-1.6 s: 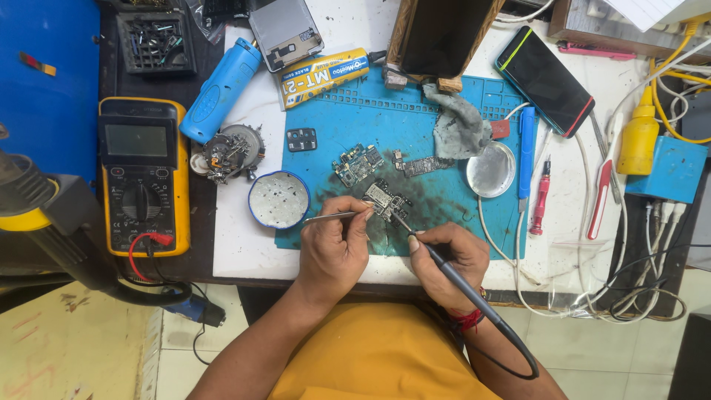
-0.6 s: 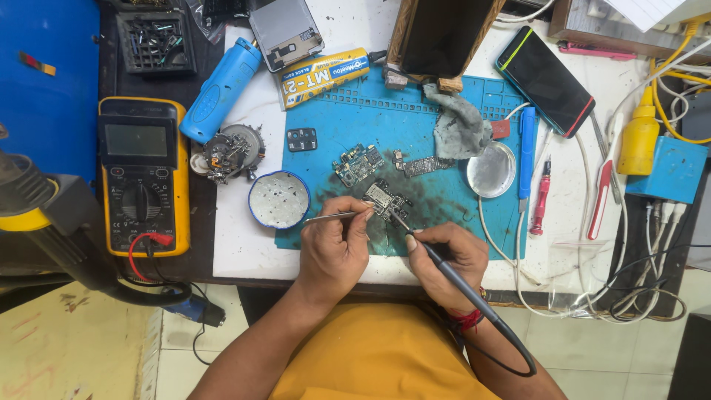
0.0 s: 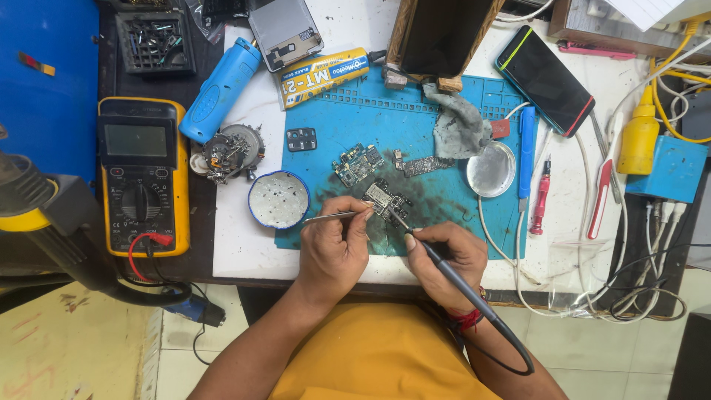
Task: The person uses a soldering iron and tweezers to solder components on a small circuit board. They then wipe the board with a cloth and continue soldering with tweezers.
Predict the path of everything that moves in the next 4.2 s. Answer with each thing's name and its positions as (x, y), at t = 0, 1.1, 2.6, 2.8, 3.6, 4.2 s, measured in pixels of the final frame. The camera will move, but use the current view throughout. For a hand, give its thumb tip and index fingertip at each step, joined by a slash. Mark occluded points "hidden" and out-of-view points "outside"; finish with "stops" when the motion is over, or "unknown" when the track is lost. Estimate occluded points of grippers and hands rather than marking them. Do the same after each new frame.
grey soldering iron: (454, 277) (462, 283) hidden hidden (32, 56) (32, 56)
metal tweezers: (337, 216) (337, 214) (236, 341) (253, 332) hidden hidden
grey cloth: (459, 127) (459, 127) (459, 127) (459, 127) (459, 127) (484, 169)
small black circuit board with metal shield: (386, 200) (386, 200) hidden hidden (401, 224) (392, 217)
left hand: (367, 213)/(360, 209) (367, 212)/(362, 209) (267, 329)/(260, 319) (285, 323)/(280, 315) (380, 244)/(399, 203) (381, 231)/(382, 193)

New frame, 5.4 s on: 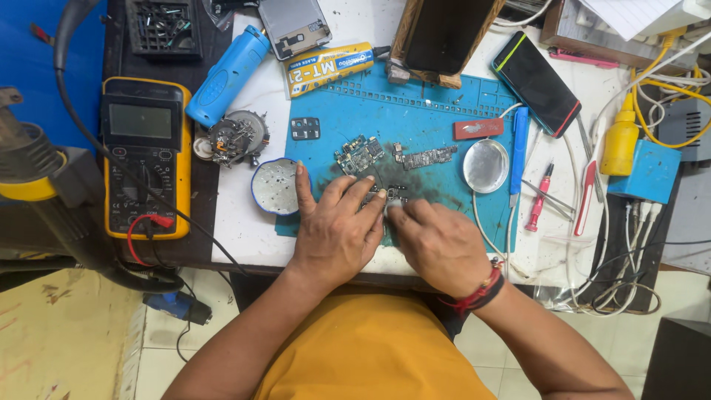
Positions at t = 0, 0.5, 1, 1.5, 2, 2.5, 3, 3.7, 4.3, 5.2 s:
grey cloth: (394, 207) (392, 208) (395, 207) (398, 206) (396, 208) (394, 208) (393, 208) (391, 203) (464, 228) (396, 209)
right hand: (400, 229)/(392, 209) (410, 228)/(390, 207) (416, 230)/(391, 211) (413, 226)/(395, 208) (411, 231)/(395, 209) (400, 230)/(393, 211) (398, 229)/(391, 210) (399, 225)/(391, 210) (461, 231)/(464, 235) (403, 222)/(397, 208)

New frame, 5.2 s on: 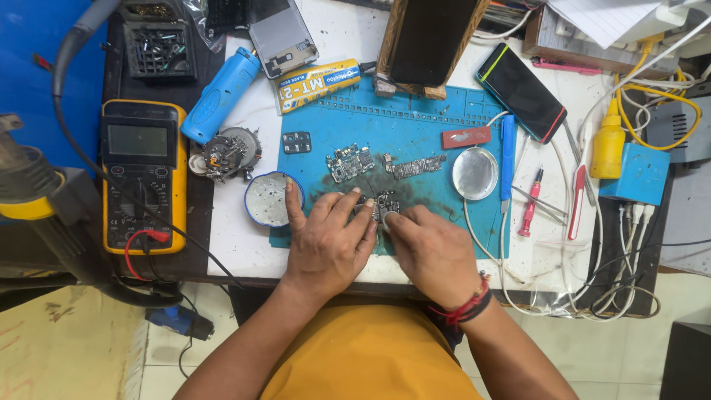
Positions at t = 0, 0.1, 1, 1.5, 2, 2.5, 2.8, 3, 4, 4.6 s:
grey cloth: (390, 219) (391, 215) (385, 214) (386, 212) (390, 219) (393, 219) (396, 218) (394, 215) (390, 218) (439, 228)
right hand: (395, 231)/(388, 217) (395, 230)/(389, 216) (405, 235)/(386, 218) (405, 232)/(386, 215) (409, 233)/(389, 219) (404, 232)/(392, 219) (401, 227)/(393, 216) (402, 226)/(393, 215) (398, 231)/(386, 217) (427, 236)/(431, 226)

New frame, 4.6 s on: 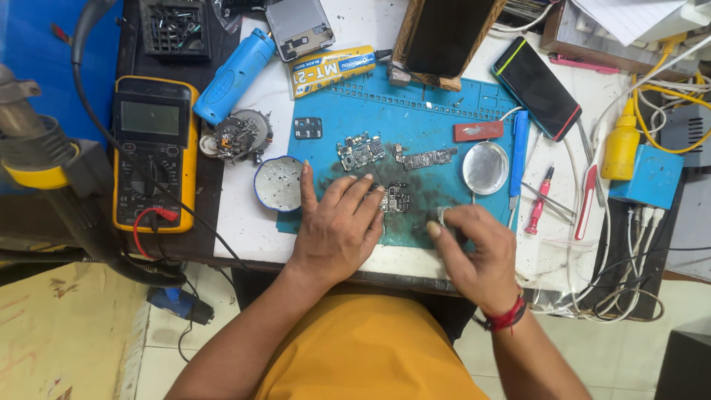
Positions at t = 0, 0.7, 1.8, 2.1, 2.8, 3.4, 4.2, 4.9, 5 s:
metal tweezers: (549, 201) (549, 201) (501, 245) (453, 244) (447, 316) (416, 280) (394, 298) (431, 258) (436, 253)
grey cloth: (447, 220) (405, 287) (378, 270) (381, 276) (394, 309) (394, 283) (392, 290) (464, 294) (512, 257)
left hand: (380, 215)/(380, 190) (393, 279)/(404, 263) (380, 248)/(389, 240) (385, 253)/(393, 246) (402, 278)/(409, 275) (393, 272)/(400, 267) (394, 272)/(402, 257) (441, 367)/(444, 346) (414, 295)/(416, 287)
right hand: (434, 227)/(439, 218) (431, 293)/(425, 273) (475, 244)/(472, 228) (451, 248)/(434, 238) (436, 303)/(437, 292) (417, 292)/(411, 284) (422, 292)/(408, 269) (444, 257)/(450, 236) (467, 240)/(469, 222)

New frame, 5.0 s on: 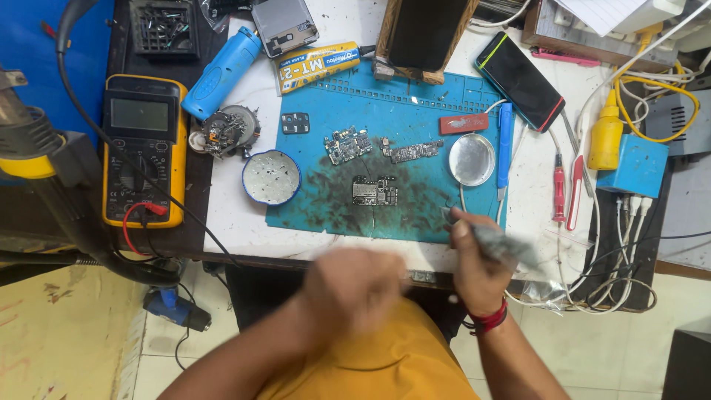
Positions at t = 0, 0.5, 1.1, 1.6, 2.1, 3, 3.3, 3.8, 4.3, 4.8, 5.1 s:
metal tweezers: (425, 243) (447, 219) (446, 216) (447, 214) (444, 217) (453, 217) (456, 224) (452, 232) (442, 223) stops
grey cloth: (498, 243) (445, 196) (439, 195) (440, 193) (435, 199) (439, 198) (452, 198) (447, 215) (438, 205) stops
left hand: (399, 281)/(400, 272) (372, 212)/(372, 191) stops
right hand: (453, 228)/(455, 211) (407, 209)/(405, 202) (403, 205)/(401, 198) (403, 206)/(401, 200) (399, 208)/(399, 200) (407, 207)/(406, 200) (415, 213)/(421, 203) (408, 222)/(411, 213) (402, 216)/(404, 212) stops

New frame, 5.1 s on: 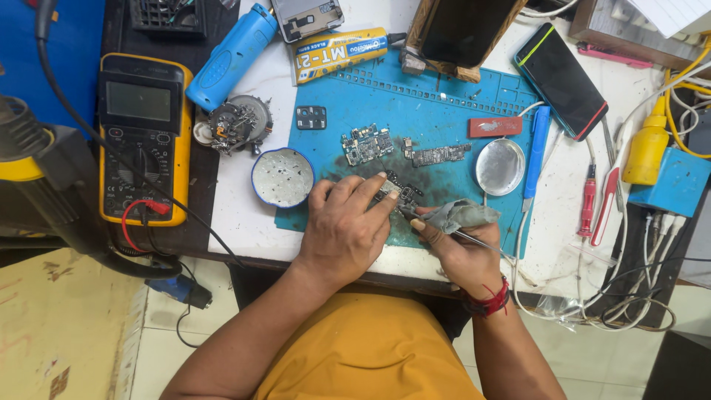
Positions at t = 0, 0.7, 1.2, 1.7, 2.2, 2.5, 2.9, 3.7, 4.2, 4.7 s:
metal tweezers: (462, 234) (462, 236) (463, 233) (460, 235) (464, 234) (465, 233) (468, 232) (534, 266) (489, 270) (427, 265)
grey cloth: (459, 216) (457, 217) (458, 210) (456, 214) (462, 212) (463, 210) (464, 211) (392, 249) (401, 54) (401, 54)
left hand: (385, 217)/(392, 193) (385, 217)/(392, 193) (385, 217)/(392, 193) (385, 216)/(393, 192) (386, 218)/(393, 193) (385, 218)/(393, 194) (386, 217)/(393, 193) (396, 260)/(377, 267) (384, 229)/(367, 191) (320, 202)/(260, 162)
right hand: (416, 225)/(420, 215) (415, 223)/(418, 214) (414, 222)/(418, 211) (416, 221)/(418, 212) (419, 222)/(422, 218) (420, 222)/(425, 221) (424, 223)/(430, 223) (551, 261)/(508, 240) (470, 267)/(478, 242) (407, 261)/(416, 241)

